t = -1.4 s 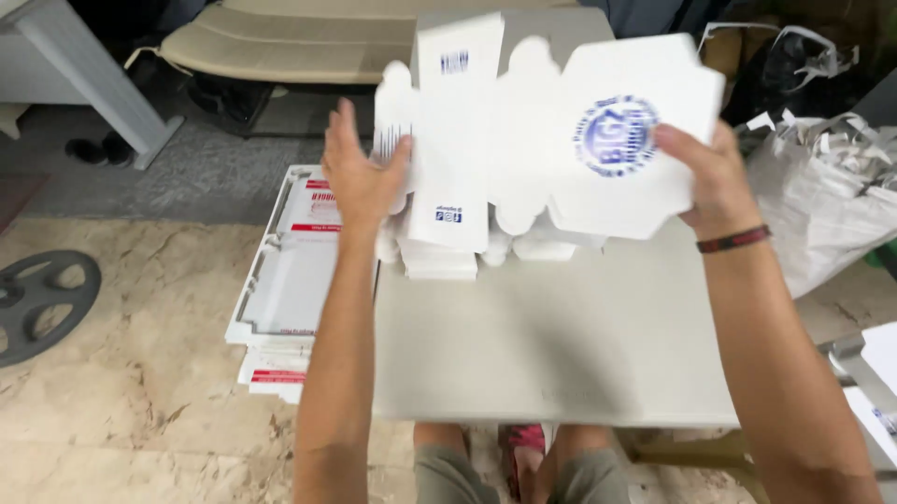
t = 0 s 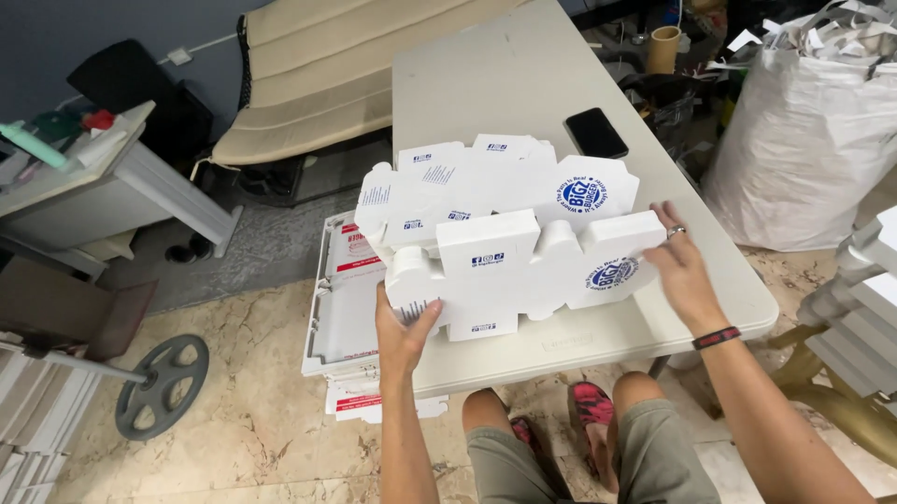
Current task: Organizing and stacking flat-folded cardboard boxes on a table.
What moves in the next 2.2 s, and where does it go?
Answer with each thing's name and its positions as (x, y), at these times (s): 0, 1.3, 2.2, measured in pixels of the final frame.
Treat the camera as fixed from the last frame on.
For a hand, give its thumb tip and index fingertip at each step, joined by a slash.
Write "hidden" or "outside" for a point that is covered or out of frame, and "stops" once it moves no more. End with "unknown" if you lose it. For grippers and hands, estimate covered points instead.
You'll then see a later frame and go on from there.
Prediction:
bundle of flat white boxes with blue logo: (521, 273) (564, 495) outside
left hand: (447, 306)/(408, 271) (491, 486)/(500, 458) (508, 443)/(504, 465)
right hand: (649, 249)/(654, 211) (611, 393)/(627, 423) outside/(576, 474)

